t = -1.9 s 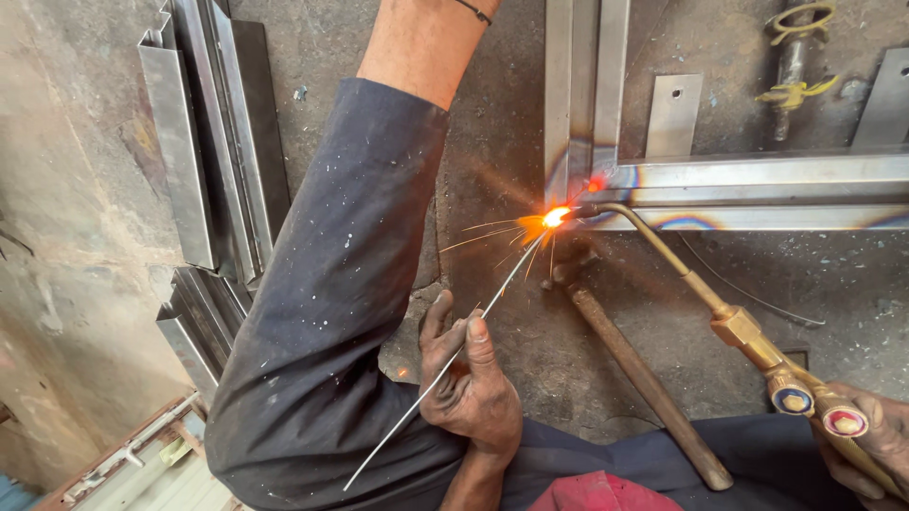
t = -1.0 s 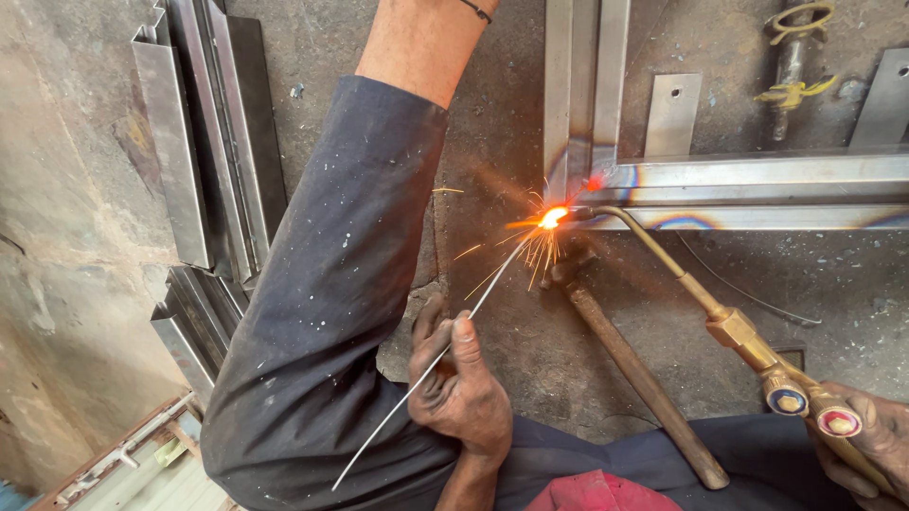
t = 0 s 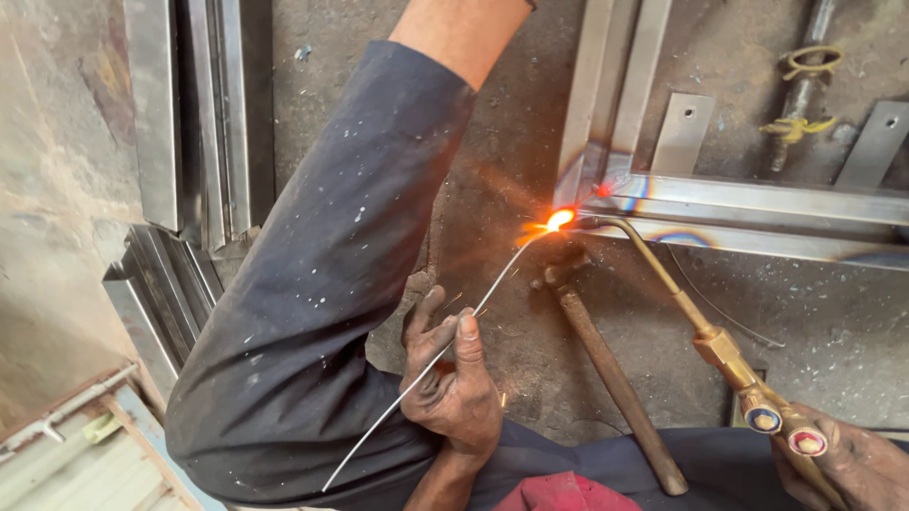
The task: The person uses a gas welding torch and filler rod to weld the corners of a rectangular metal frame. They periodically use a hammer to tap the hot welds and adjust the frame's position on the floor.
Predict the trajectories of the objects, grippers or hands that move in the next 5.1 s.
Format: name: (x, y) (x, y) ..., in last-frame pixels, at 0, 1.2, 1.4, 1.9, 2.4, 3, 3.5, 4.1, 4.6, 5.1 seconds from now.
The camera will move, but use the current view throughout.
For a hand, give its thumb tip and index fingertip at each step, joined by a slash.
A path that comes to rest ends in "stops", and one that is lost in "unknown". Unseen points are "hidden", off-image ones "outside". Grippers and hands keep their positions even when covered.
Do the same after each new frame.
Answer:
brass gas welding torch: (721, 352) (721, 350) (717, 351) (708, 353) (704, 352) (699, 352) (697, 353) (696, 353) stops
right hand: (820, 419)/(769, 419) (818, 420)/(772, 419) (817, 423)/(765, 421) (803, 419)/(762, 431) (801, 420)/(755, 428) (793, 420)/(748, 426) (780, 410)/(741, 420) (784, 413)/(744, 432) (775, 413)/(741, 431) (773, 415)/(738, 432)

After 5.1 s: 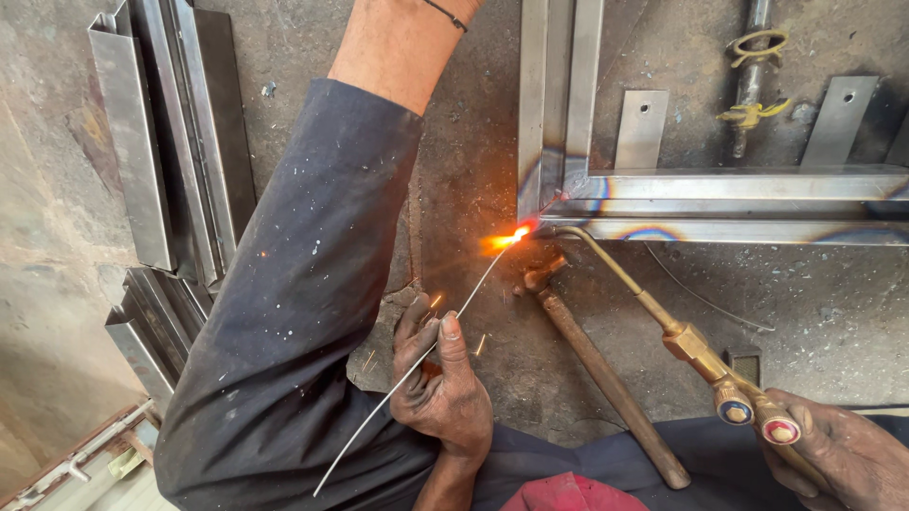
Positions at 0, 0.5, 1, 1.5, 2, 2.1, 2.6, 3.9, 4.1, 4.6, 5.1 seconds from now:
brass gas welding torch: (692, 346) (690, 349) (689, 348) (686, 344) (682, 346) (681, 346) (694, 347) (831, 328) (833, 328) (843, 330) (806, 366)
thin filler rod: (413, 368) (412, 368) (414, 366) (416, 360) (417, 358) (417, 356) (421, 362) (697, 348) (698, 348) (703, 350) hidden
left hand: (455, 328)/(441, 323) (454, 329)/(440, 325) (456, 327)/(442, 322) (455, 322)/(444, 317) (457, 321)/(445, 317) (457, 321)/(444, 315) (471, 324)/(457, 320) (710, 439)/(701, 433) (711, 439)/(703, 433) (710, 443)/(702, 433) (714, 460)/(706, 447)
right hand: (778, 399)/(748, 419) (784, 402)/(749, 425) (787, 406)/(749, 417) (782, 400)/(745, 406) (775, 401)/(744, 408) (773, 401)/(742, 411) (796, 402)/(759, 406) outside/(863, 392) outside/(868, 391) outside/(877, 398) (904, 434)/(845, 416)

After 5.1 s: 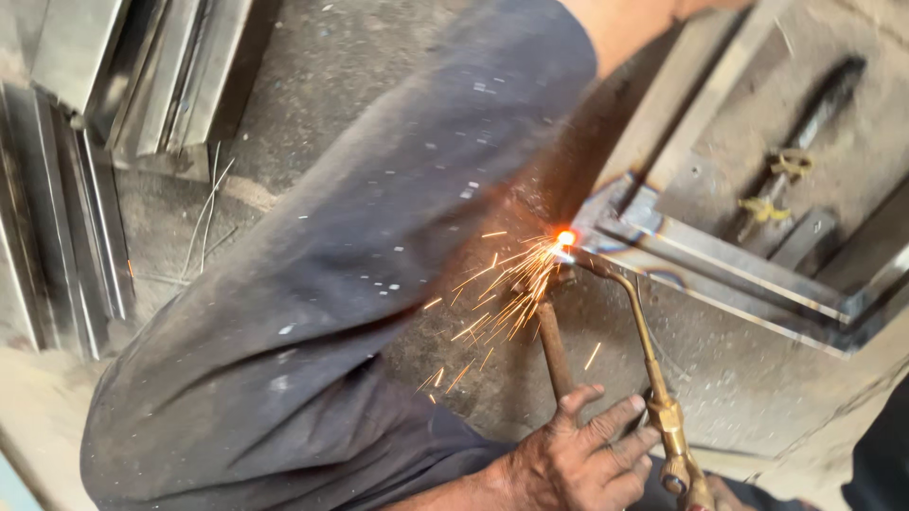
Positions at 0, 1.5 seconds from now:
brass gas welding torch: (665, 412) outside
left hand: (637, 475)/(631, 464) outside
right hand: (716, 474)/(678, 454) outside

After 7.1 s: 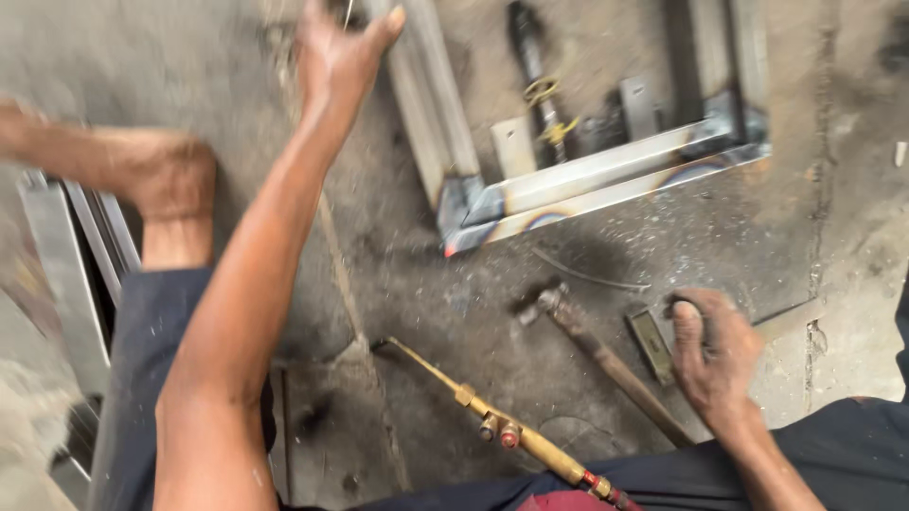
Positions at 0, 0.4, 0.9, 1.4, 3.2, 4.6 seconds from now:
rectangular steel frame: (596, 163) (500, 173) (588, 57) outside outside (547, 167)
metal bar tool with yellow rings: (538, 82) (538, 82) (538, 82) (538, 82) (538, 82) (529, 40)
left hand: (399, 17)/(352, 4) (371, 26)/outside outside outside (147, 18)/outside (439, 50)/(367, 35)
right hand: (676, 301)/(674, 293) (565, 340)/(568, 322) (574, 289)/(579, 266) unknown

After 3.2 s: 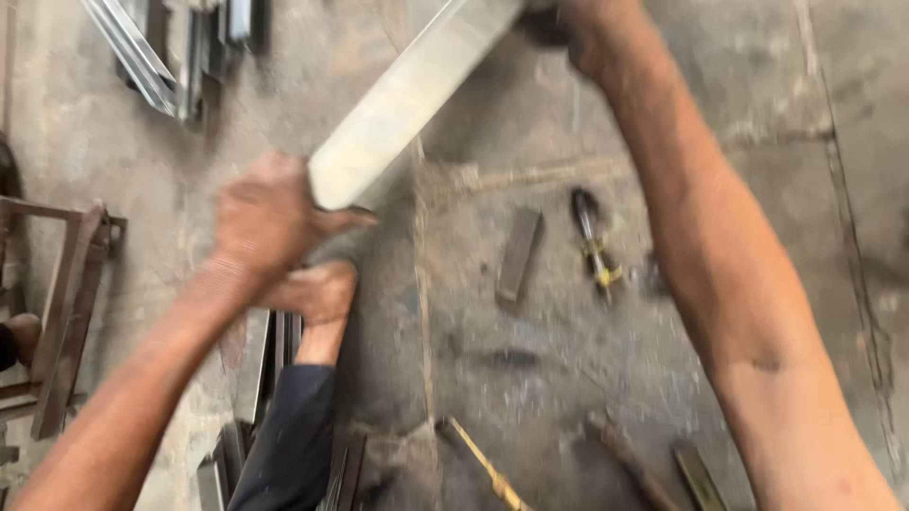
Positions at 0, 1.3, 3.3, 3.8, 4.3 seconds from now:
rectangular steel frame: (419, 92) (616, 317) hidden (629, 339) hidden
wooden-handled hammer: (636, 468) (636, 468) (636, 468) (631, 489) (565, 421)
metal bar tool with yellow rings: (594, 244) (591, 227) outside stops
left hand: (366, 218)/(298, 185) (527, 227)/(480, 213) unknown

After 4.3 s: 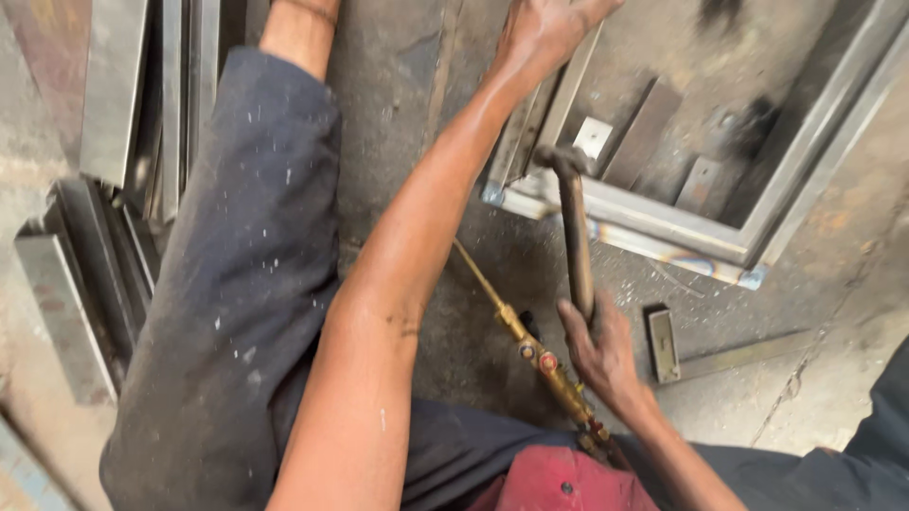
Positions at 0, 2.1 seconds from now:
brass gas welding torch: (525, 341) (761, 477)
wooden-handled hammer: (577, 255) (579, 355)
right hand: (572, 310)/(582, 313) (762, 413)/(785, 395)

